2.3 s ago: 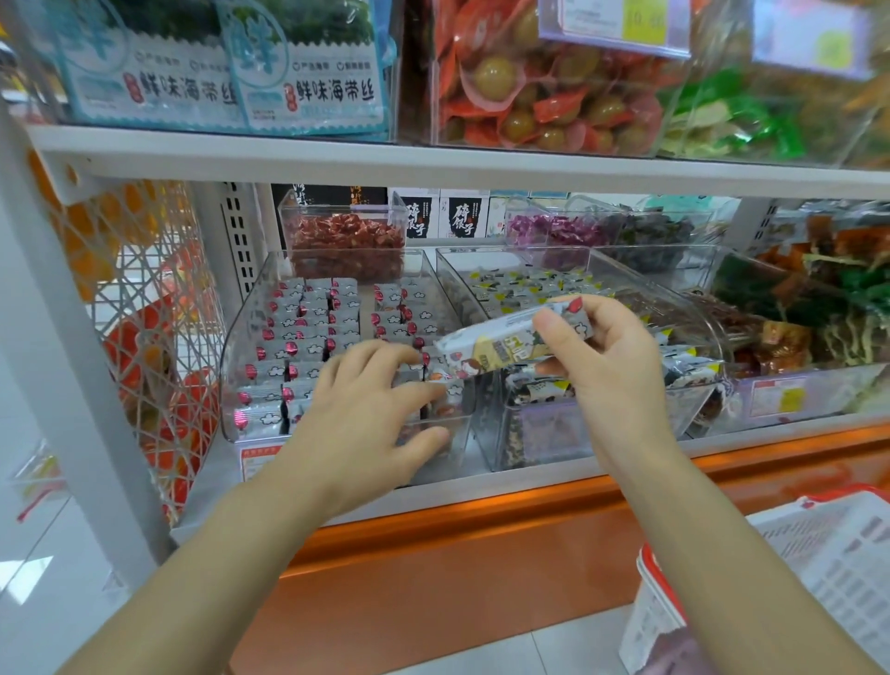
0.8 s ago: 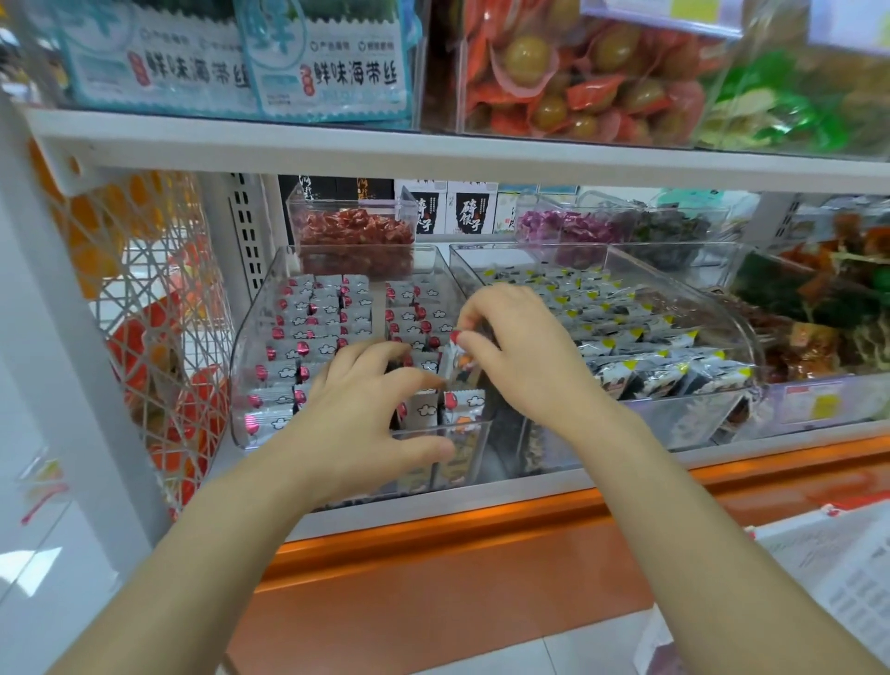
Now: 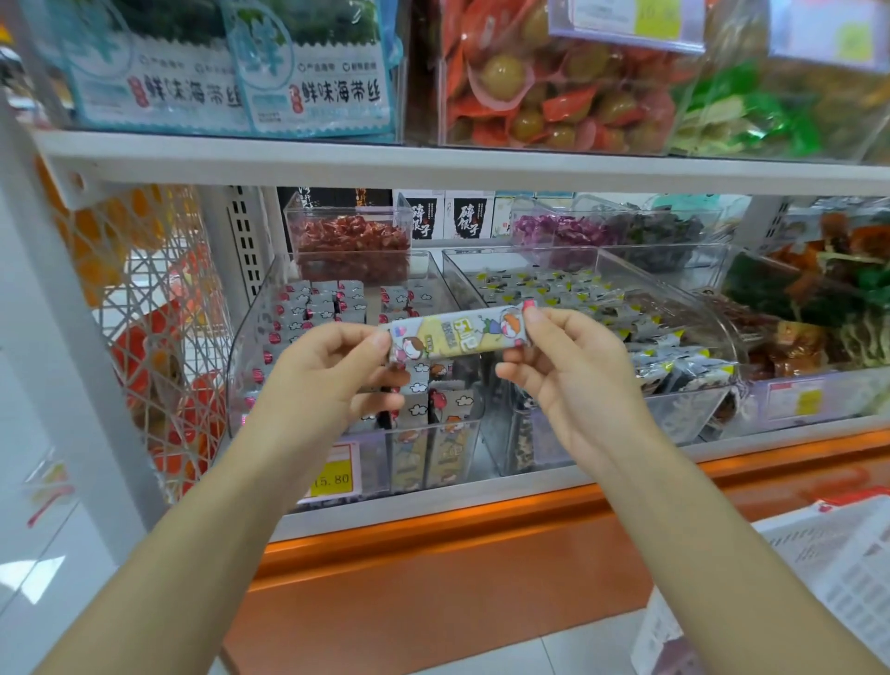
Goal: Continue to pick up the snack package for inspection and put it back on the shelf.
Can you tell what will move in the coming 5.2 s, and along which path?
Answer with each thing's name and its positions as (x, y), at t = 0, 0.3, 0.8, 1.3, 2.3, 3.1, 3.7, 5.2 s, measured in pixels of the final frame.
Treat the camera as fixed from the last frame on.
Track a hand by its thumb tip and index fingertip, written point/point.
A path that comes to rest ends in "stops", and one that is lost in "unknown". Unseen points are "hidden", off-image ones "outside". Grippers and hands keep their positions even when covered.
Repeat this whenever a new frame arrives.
silver cartoon snack bar packet: (458, 334) (430, 325) (448, 336) (452, 354) (460, 387) (441, 340) (496, 326) hidden
left hand: (385, 337)/(395, 341) (357, 322)/(369, 332) (379, 350)/(371, 340) (408, 357)/(391, 331) (416, 370)/(427, 365) (397, 343)/(403, 326) (433, 424)/(458, 411) (404, 391)/(431, 366)
right hand: (524, 310)/(512, 323) (496, 338)/(489, 315) (504, 326)/(513, 331) (498, 333)/(489, 330) (480, 333)/(481, 368) (475, 343)/(482, 297) (514, 299)/(523, 291) (438, 323)/(437, 325)

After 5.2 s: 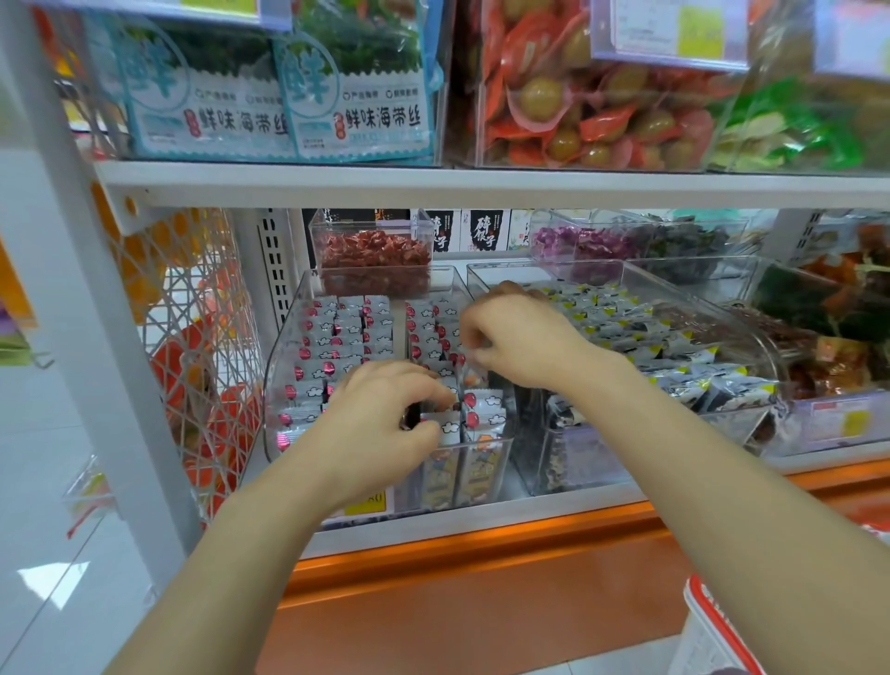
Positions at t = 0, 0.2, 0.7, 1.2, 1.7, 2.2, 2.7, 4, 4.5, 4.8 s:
silver cartoon snack bar packet: (473, 370) (483, 340) (492, 347) (465, 351) (479, 359) (496, 381) (480, 397) (486, 352) (472, 362) hidden
left hand: (436, 409)/(462, 384) (424, 378)/(446, 356) (421, 358)/(438, 358) (393, 356)/(394, 360) (428, 356)/(414, 358) (457, 386)/(457, 336) (438, 362)/(439, 390) (469, 404)/(447, 388) (469, 408)/(447, 379) (465, 404)/(449, 376)
right hand: (468, 339)/(467, 342) (498, 276)/(505, 286) (554, 321)/(553, 333) (523, 357)/(514, 339) (534, 363)/(536, 356) (531, 345)/(529, 373) (514, 352)/(506, 370) (466, 334)/(471, 300) (476, 326)/(454, 330) (467, 326)/(460, 326)

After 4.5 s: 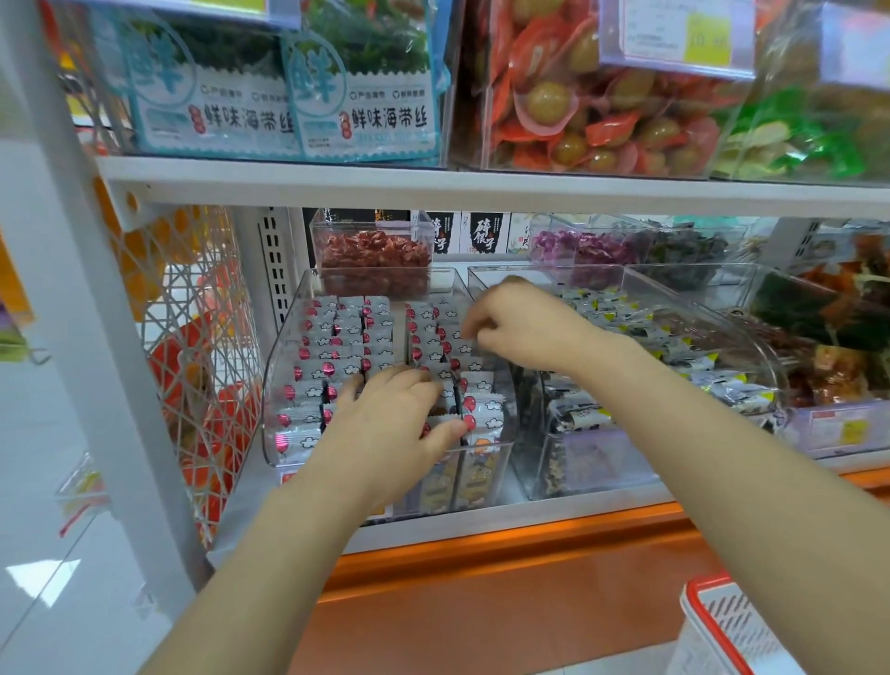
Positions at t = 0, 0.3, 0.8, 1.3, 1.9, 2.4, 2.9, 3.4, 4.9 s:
silver cartoon snack bar packet: hidden (462, 352) (504, 320) (481, 345) (475, 354) (493, 378) (477, 388) (476, 339) (462, 353)
left hand: (470, 412)/(448, 382) (466, 407)/(449, 378) (439, 361)/(433, 323) (417, 342)/(422, 350) (420, 342)/(417, 339) (449, 366)/(459, 333) (436, 352)/(427, 381) (445, 340)/(456, 338) (470, 407)/(461, 360)
right hand: (477, 328)/(455, 333) (468, 328)/(461, 329) (559, 262)/(559, 278) (545, 332)/(529, 338) (533, 345)/(535, 355) (533, 345)/(534, 359) (513, 352)/(512, 376) (517, 349)/(518, 303) (456, 334)/(449, 331)

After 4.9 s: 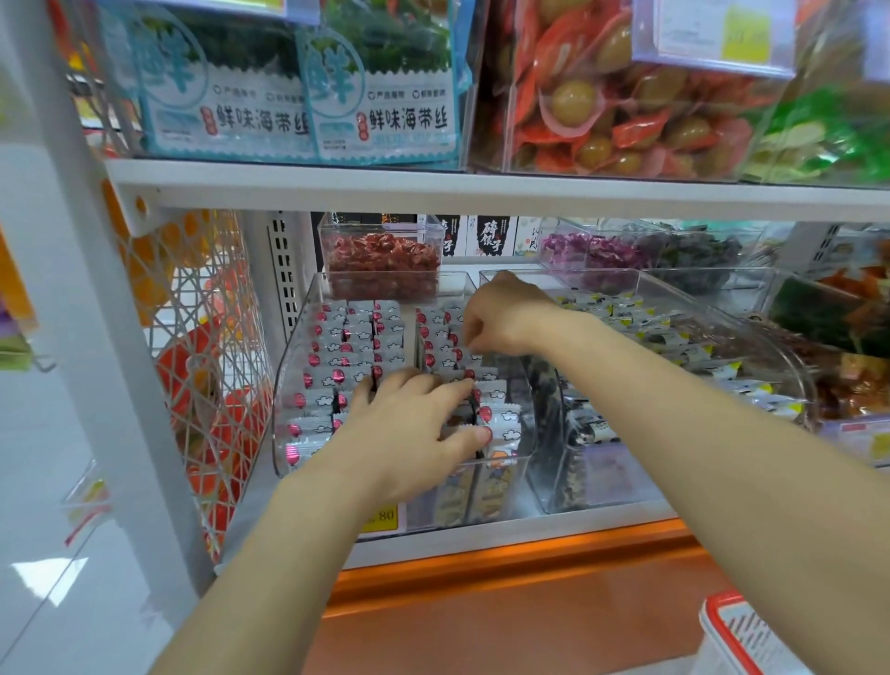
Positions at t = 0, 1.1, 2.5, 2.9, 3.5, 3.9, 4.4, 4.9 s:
silver cartoon snack bar packet: hidden (514, 347) (520, 379) (520, 392) (524, 380) (500, 339) (483, 332) hidden
left hand: (486, 418)/(476, 368) (440, 345)/(455, 347) (481, 378)/(485, 329) (474, 360)/(483, 380) (485, 364)/(494, 354) (458, 332)/(439, 292) (451, 380)/(448, 360) (456, 383)/(451, 367)
right hand: (469, 341)/(462, 337) (574, 326)/(577, 338) (553, 348)/(546, 352) (551, 347)/(545, 377) (554, 340)/(545, 360) (526, 342)/(538, 298) (472, 313)/(488, 288) (474, 329)/(456, 342)

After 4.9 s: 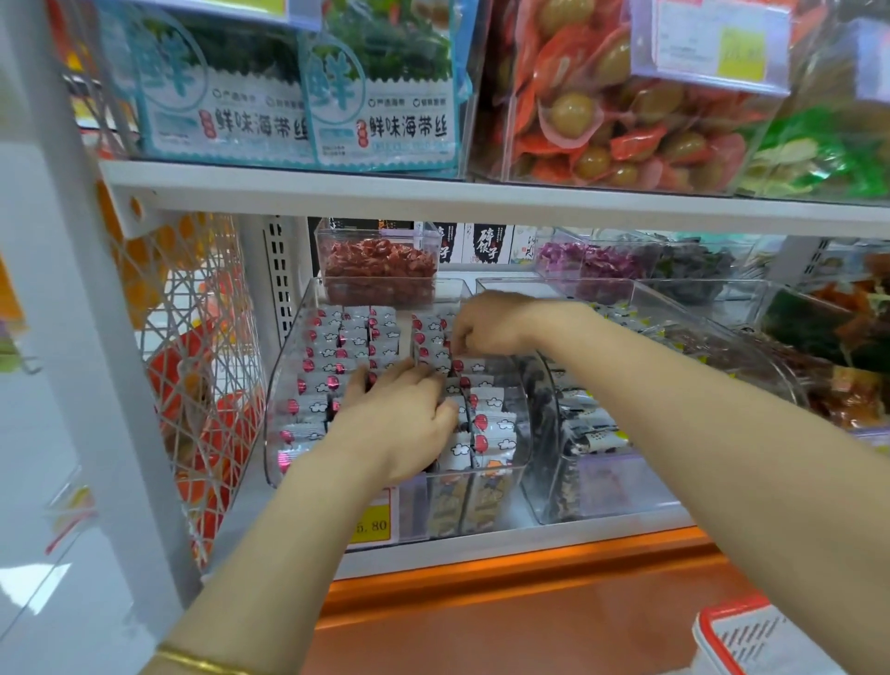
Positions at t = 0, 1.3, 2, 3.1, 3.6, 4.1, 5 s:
silver cartoon snack bar packet: hidden (514, 358) (499, 344) (523, 383) (494, 397) (504, 367) (461, 340)
left hand: (451, 391)/(446, 374) (451, 352)/(465, 350) (439, 358)/(462, 341) (495, 372)/(504, 342) (461, 360)/(439, 417) (482, 381)/(477, 328) (460, 389)/(446, 370)
right hand: (470, 337)/(452, 349) (574, 330)/(558, 344) (558, 358)/(556, 346) (556, 344)/(562, 369) (533, 357)/(543, 384) (556, 340)/(541, 353) (452, 337)/(458, 317)

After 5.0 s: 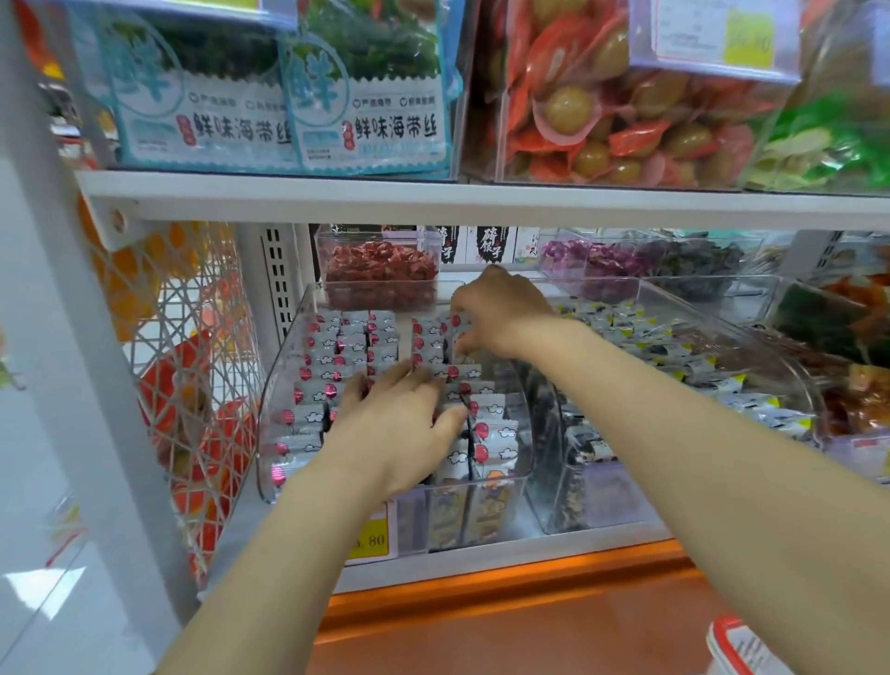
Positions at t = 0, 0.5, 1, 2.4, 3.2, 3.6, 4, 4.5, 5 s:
silver cartoon snack bar packet: hidden (456, 327) (459, 325) (487, 348) (500, 348) (499, 364) (510, 384) (502, 382) (504, 375)
left hand: (459, 396)/(446, 375) (459, 396)/(446, 393) (450, 392)/(432, 403) (419, 336)/(425, 374) (441, 355)/(437, 344) (445, 361)/(452, 329) (464, 361)/(450, 370) (452, 341)/(446, 366) (454, 364)/(465, 357)
right hand: (452, 342)/(458, 321) (468, 308)/(449, 315) (470, 300)/(467, 311) (554, 337)/(546, 348) (549, 348)/(560, 339) (537, 344)/(535, 347) (540, 338)/(539, 362) (532, 341)/(536, 367) (554, 336)/(538, 374)

